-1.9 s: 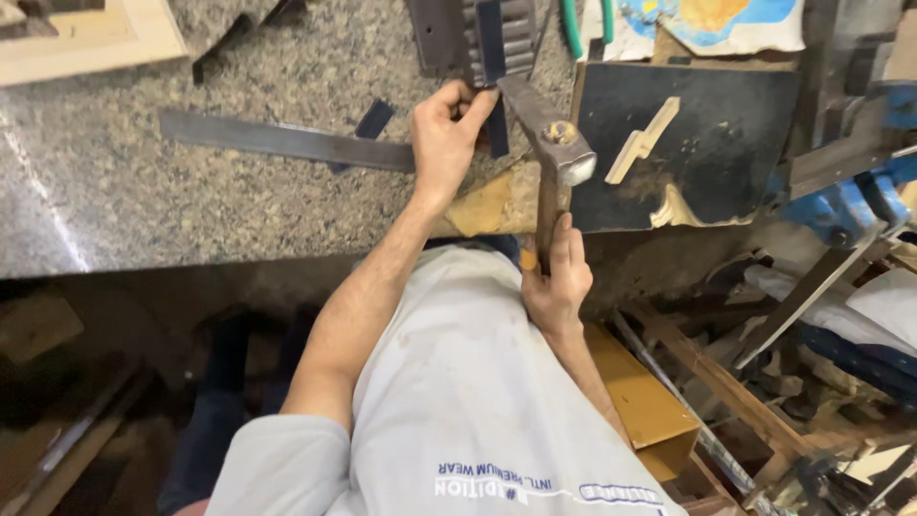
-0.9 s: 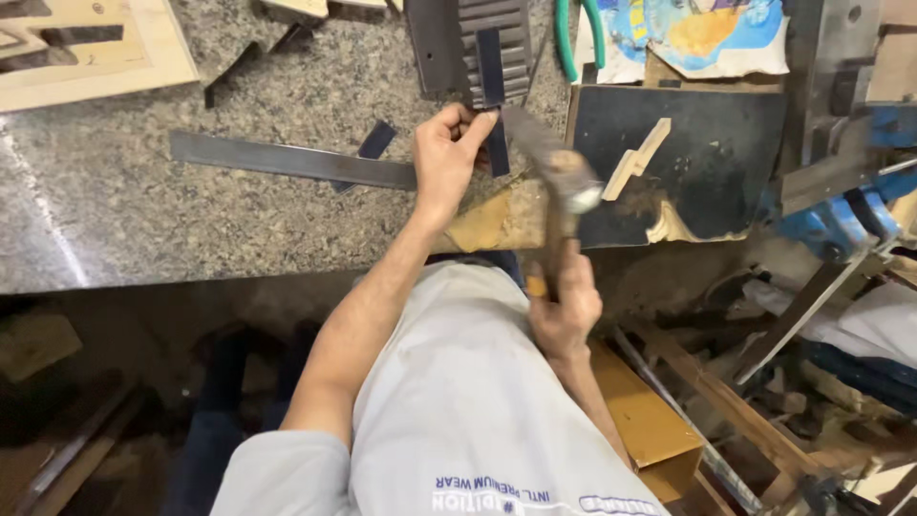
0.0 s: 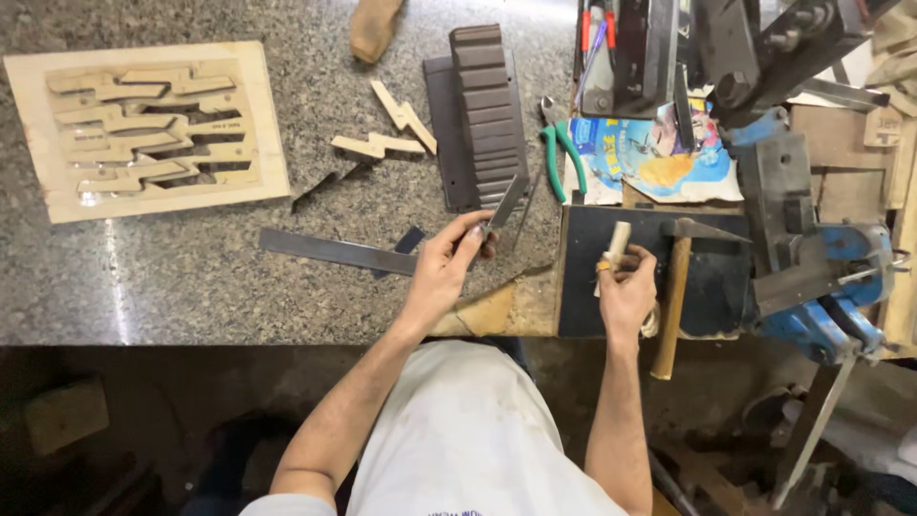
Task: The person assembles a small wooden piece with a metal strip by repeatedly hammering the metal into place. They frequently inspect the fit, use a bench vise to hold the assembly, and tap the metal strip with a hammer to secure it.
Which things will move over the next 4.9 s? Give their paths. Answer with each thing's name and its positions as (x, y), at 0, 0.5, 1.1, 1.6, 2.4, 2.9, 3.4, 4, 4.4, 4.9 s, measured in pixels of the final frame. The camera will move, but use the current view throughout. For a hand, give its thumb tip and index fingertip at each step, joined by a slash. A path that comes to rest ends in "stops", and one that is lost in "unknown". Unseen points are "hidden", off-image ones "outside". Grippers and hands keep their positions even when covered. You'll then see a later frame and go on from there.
dark bent metal strip: (500, 212) (523, 204) (519, 182) (527, 195) (538, 261) (520, 314) (354, 337) (327, 347) (329, 333) (327, 336)
zigzag wooden piece: (613, 255) (533, 190) (515, 171) (527, 192) (567, 271) (540, 346) (340, 360) (293, 365) (293, 356) (281, 362)
small dark metal piece: (405, 245) (405, 245) (405, 245) (405, 245) (405, 245) (405, 245) (405, 245) (407, 245) (393, 261) (360, 294)
left hand: (477, 233)/(490, 215) (507, 230)/(507, 194) (512, 219)/(509, 180) (516, 231)/(516, 192) (543, 278)/(529, 246) (512, 328)/(512, 305) (344, 345)/(356, 330) (318, 354)/(330, 344) (323, 346)/(331, 333) (323, 347)/(331, 337)
right hand: (598, 256)/(628, 242) (531, 229)/(553, 201) (539, 219)/(549, 198) (543, 231)/(555, 213) (566, 276)/(568, 257) (530, 339)/(535, 319) (419, 291)/(416, 269) (429, 241)/(424, 230) (417, 257)/(411, 244) (382, 292)/(363, 285)

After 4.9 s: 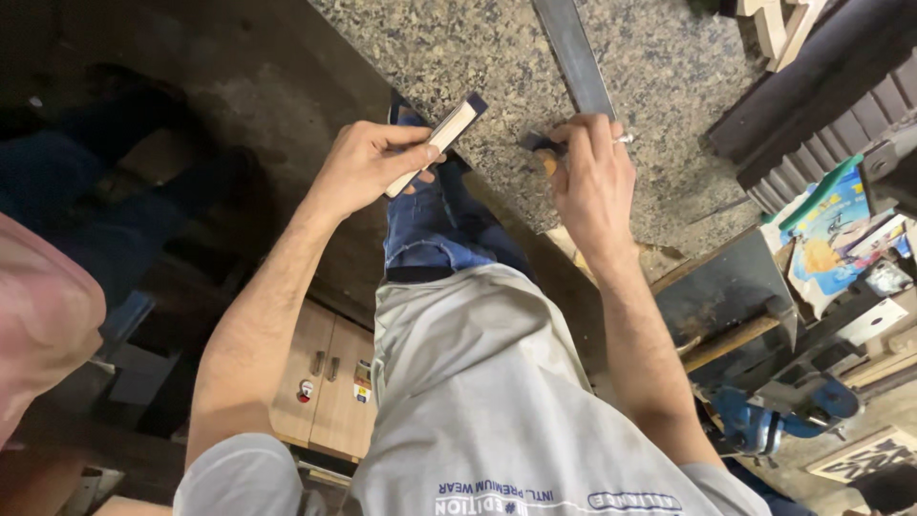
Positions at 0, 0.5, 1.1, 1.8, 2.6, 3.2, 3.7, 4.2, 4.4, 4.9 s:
dark bent metal strip: (440, 142) (441, 148) (446, 150) (447, 156) (447, 145) (457, 137) (471, 166) (441, 158) (428, 164) (367, 140)
zigzag wooden piece: (431, 149) (434, 156) (439, 158) (443, 165) (440, 155) (450, 144) (473, 183) (441, 174) (428, 182) (375, 151)
small dark metal piece: (540, 143) (494, 110) (480, 121) (488, 126) (484, 123) (591, 46) stops
left hand: (430, 152)/(437, 145) (436, 160)/(440, 148) (441, 164)/(441, 149) (440, 169)/(441, 153) (441, 162)/(443, 146) (450, 161)/(457, 142) (486, 204)/(498, 170) (446, 171)/(446, 150) (437, 173)/(436, 155) (379, 147)/(374, 132)
right hand: (555, 162)/(559, 139) (510, 140)/(511, 119) (501, 156)/(488, 130) (511, 160)/(502, 138) (507, 162)/(493, 132) (496, 207)/(527, 152) (519, 226)/(547, 180) (518, 208)/(525, 170) (508, 201)/(506, 166) (557, 143)/(574, 106)

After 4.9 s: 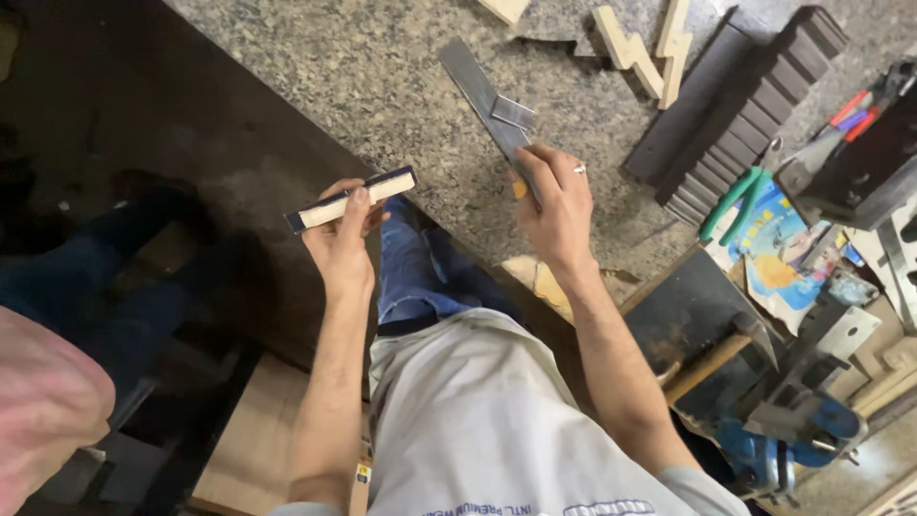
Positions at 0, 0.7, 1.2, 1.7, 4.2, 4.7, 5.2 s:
dark bent metal strip: (350, 191) (334, 188) (334, 194) (333, 197) (637, 31) (640, 15) (736, 6)
zigzag wooden piece: (357, 199) (341, 196) (339, 201) (338, 204) (684, 118) stops
small dark metal piece: (514, 113) (441, 165) (388, 171) (386, 176) (590, 102) stops
left hand: (359, 195)/(356, 185) (342, 192)/(341, 183) (342, 195)/(342, 186) (341, 197)/(339, 190) (661, 27)/(632, 40) (665, 18)/(633, 32) (744, 19)/(736, 2)
right hand: (506, 182)/(513, 150) (454, 180)/(458, 162) (409, 198)/(398, 175) (404, 207)/(392, 187) unknown

